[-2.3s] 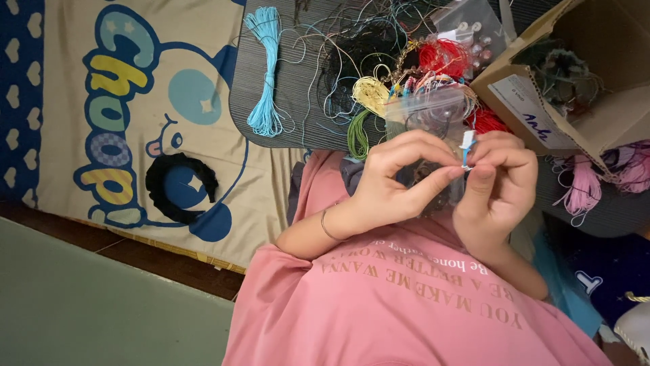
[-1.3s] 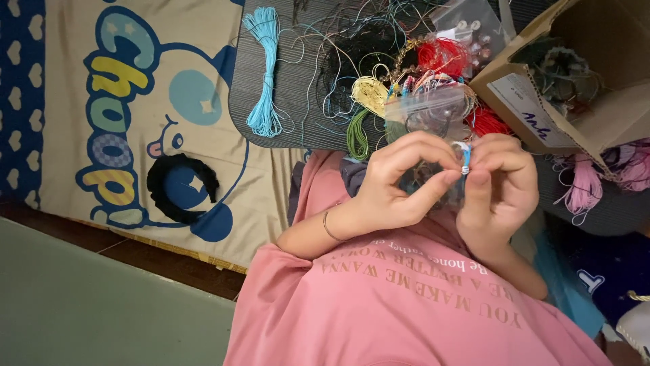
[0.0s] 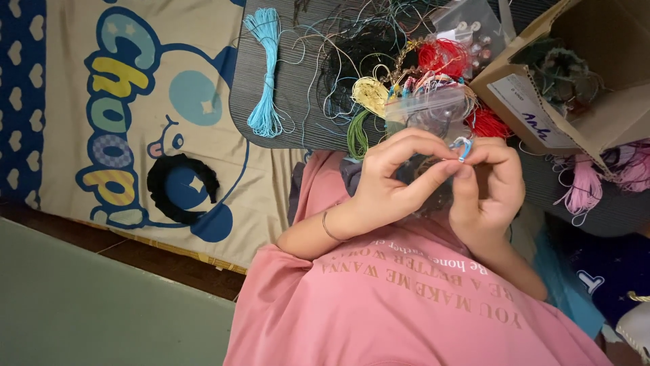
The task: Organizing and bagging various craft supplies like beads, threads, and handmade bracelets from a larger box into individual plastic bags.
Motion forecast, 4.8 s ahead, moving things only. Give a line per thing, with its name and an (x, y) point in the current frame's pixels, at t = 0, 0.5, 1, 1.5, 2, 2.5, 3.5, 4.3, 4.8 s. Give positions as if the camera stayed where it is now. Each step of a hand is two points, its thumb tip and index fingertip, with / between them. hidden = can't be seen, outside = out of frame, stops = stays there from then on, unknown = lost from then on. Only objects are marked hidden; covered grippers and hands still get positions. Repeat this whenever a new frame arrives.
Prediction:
blue and white cord bracelet: (462, 150) (462, 162) (466, 161) (469, 156) (462, 171) (467, 167) (467, 162) (470, 155) (467, 163)
left hand: (453, 161)/(453, 155) (453, 165)/(455, 167) (453, 168)/(457, 168) (450, 168)/(458, 164) (457, 192)/(458, 172) (459, 177)/(466, 161) (458, 171)/(459, 169) (455, 171)/(455, 168) (452, 168)/(455, 160)
right hand: (463, 162)/(466, 164) (470, 172)/(470, 176) (470, 171)/(472, 177) (474, 168)/(483, 170) (472, 175)/(479, 177) (464, 176)/(472, 177) (481, 172)/(485, 169) (475, 173)/(486, 174) (481, 169)/(510, 176)

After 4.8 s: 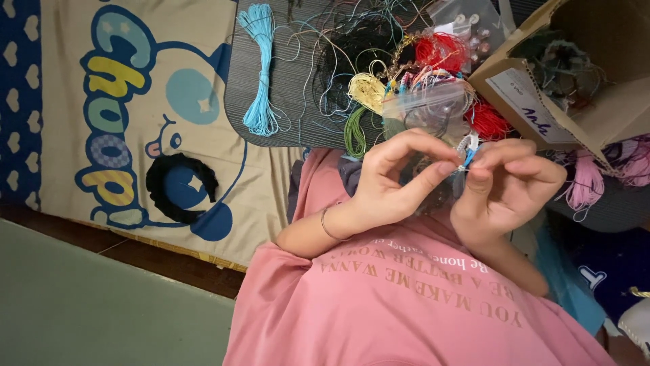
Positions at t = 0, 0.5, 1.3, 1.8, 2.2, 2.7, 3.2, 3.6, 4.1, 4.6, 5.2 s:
blue and white cord bracelet: (466, 160) (462, 167) (465, 154) (462, 143) (460, 157) (463, 155) (465, 155) (463, 161) (462, 163) (459, 170) (459, 175)
left hand: (451, 165)/(453, 157) (445, 165)/(442, 156) (455, 176)/(438, 155) (446, 162)/(440, 147) (449, 167)/(439, 143) (452, 164)/(455, 162) (449, 162)/(459, 159) (455, 167)/(454, 165) (455, 172)/(457, 165) (454, 178)/(454, 163) (454, 187)/(449, 181)
right hand: (480, 166)/(510, 172) (483, 167)/(514, 175) (481, 166)/(502, 169) (462, 159)/(468, 154) (466, 158)/(465, 160) (467, 161)/(467, 161) (465, 162)/(468, 157) (464, 164)/(472, 163) (458, 165)/(466, 164) (456, 173)/(461, 173) (454, 178)/(463, 179)

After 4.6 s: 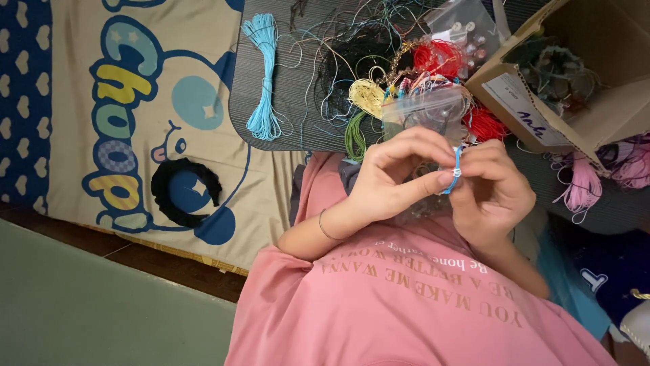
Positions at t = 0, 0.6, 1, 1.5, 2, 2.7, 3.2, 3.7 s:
blue and white cord bracelet: (455, 171) (455, 175) (459, 175) (459, 166) (458, 157) (449, 154) (449, 177) (447, 185)
left hand: (450, 178)/(450, 163) (450, 186)/(445, 181) (453, 182)/(450, 178) (451, 171)/(443, 159) (448, 167)/(453, 160) (445, 162)/(445, 158) (445, 176)/(448, 176) (444, 189)/(447, 185)
right hand: (453, 174)/(458, 174) (451, 178)/(460, 179) (453, 179)/(462, 178) (461, 173)/(467, 174) (460, 165)/(467, 166) (457, 155)/(457, 161) (460, 173)/(471, 174) (448, 191)/(454, 185)

